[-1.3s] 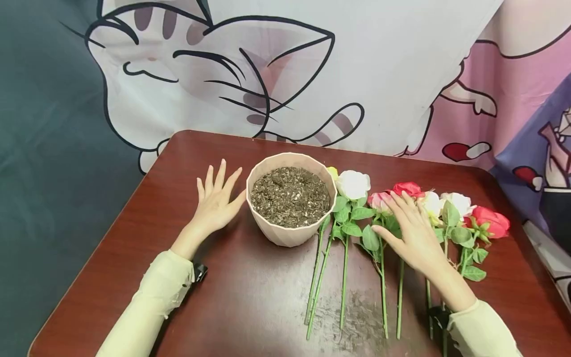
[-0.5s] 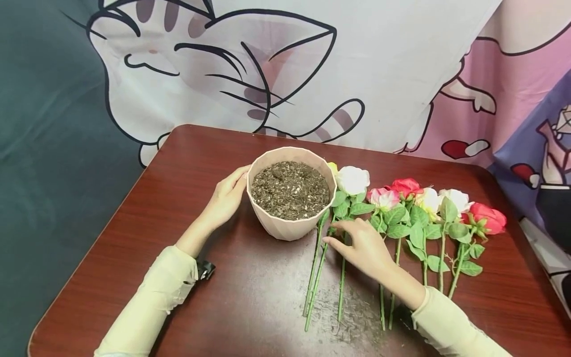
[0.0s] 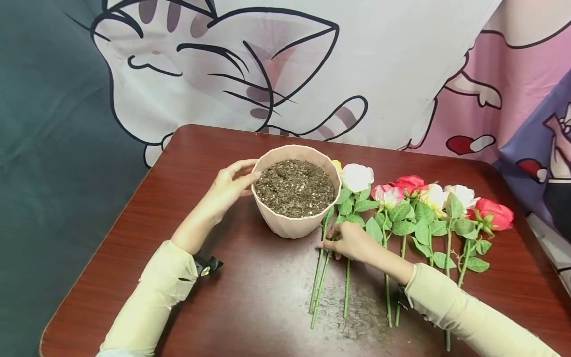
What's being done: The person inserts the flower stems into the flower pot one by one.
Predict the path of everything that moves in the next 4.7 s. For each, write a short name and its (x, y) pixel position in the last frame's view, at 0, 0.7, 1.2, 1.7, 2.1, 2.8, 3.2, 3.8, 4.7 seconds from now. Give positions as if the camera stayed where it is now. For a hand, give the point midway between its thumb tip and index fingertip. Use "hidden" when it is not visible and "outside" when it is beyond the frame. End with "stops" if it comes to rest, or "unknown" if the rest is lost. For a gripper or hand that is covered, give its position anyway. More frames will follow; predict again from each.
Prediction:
yellow rose: (324, 232) (331, 232) (355, 201) (415, 139) (433, 86) (320, 82) (295, 90) (275, 98) (271, 98)
right hand: (322, 246) (332, 248) (356, 223) (392, 180) (404, 121) (309, 109) (290, 119) (274, 129) (276, 127)

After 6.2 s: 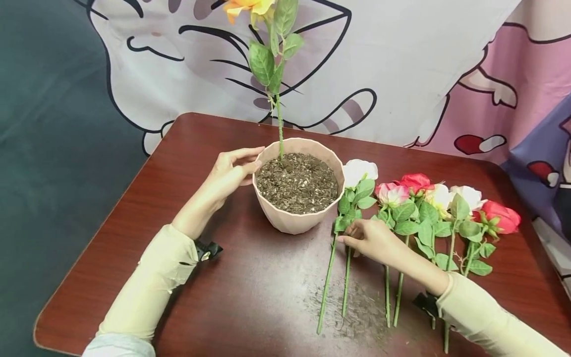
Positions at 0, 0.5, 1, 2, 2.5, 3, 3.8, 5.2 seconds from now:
white rose with few leaves: (335, 239) (335, 239) (339, 237) (366, 212) (422, 153) (439, 79) (358, 73) (345, 80)
right hand: (341, 241) (334, 247) (338, 245) (364, 220) (413, 169) (417, 102) (343, 98) (332, 105)

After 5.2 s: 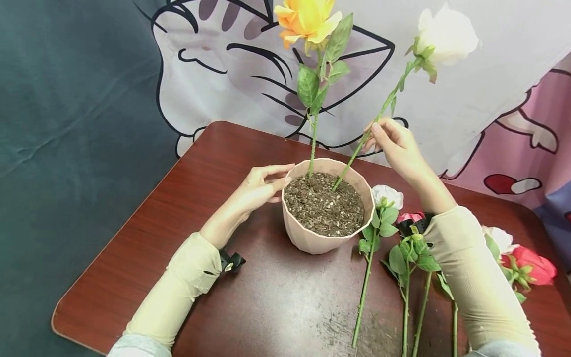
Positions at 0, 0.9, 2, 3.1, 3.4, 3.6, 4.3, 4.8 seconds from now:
leafy white rose: (371, 252) (371, 252) (371, 252) (381, 256) (385, 251) (400, 243) (484, 186) (442, 121)
right hand: (368, 129) (384, 135) (380, 250) (374, 286) (377, 282) (390, 280) (442, 223) (400, 164)

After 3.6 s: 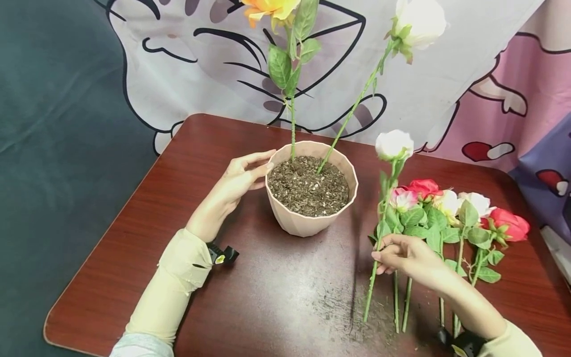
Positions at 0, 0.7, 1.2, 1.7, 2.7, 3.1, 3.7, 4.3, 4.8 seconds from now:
leafy white rose: (383, 220) (457, 156) (413, 94) (355, 103) (327, 107) (326, 112) (331, 115) stops
right hand: (375, 257) (421, 196) (376, 141) (333, 143) (311, 159) (311, 160) (327, 159) (373, 183) (413, 223)

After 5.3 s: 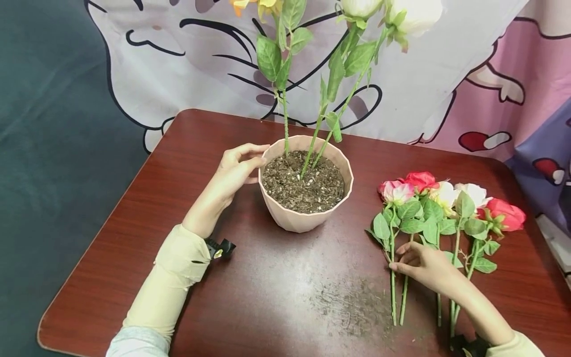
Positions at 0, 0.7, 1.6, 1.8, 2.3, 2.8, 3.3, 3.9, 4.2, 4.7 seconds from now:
pink rose: (393, 241) (392, 242) (404, 228) (408, 217) (459, 153) (478, 99) (397, 112) (371, 122) (359, 125) (355, 130)
right hand: (394, 263) (393, 267) (400, 251) (405, 242) (436, 179) (426, 124) (362, 140) (349, 154) (344, 157) (336, 162)

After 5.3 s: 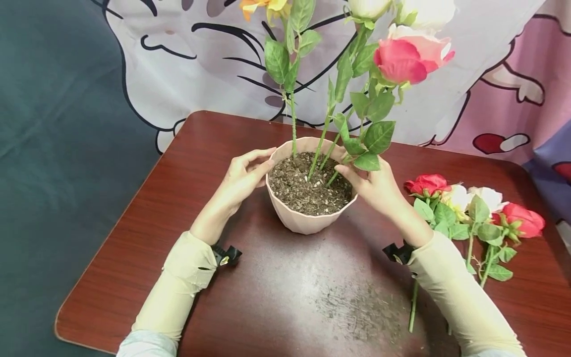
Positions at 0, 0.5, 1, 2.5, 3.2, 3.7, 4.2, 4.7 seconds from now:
pink rose: (366, 132) (377, 127) stops
red rose: (416, 283) (416, 283) (416, 283) (416, 283) (429, 240) (485, 174) (468, 109) (351, 113)
right hand: (341, 162) (355, 159) (386, 173) (413, 281) (417, 277) (430, 236) (382, 170) (318, 167)

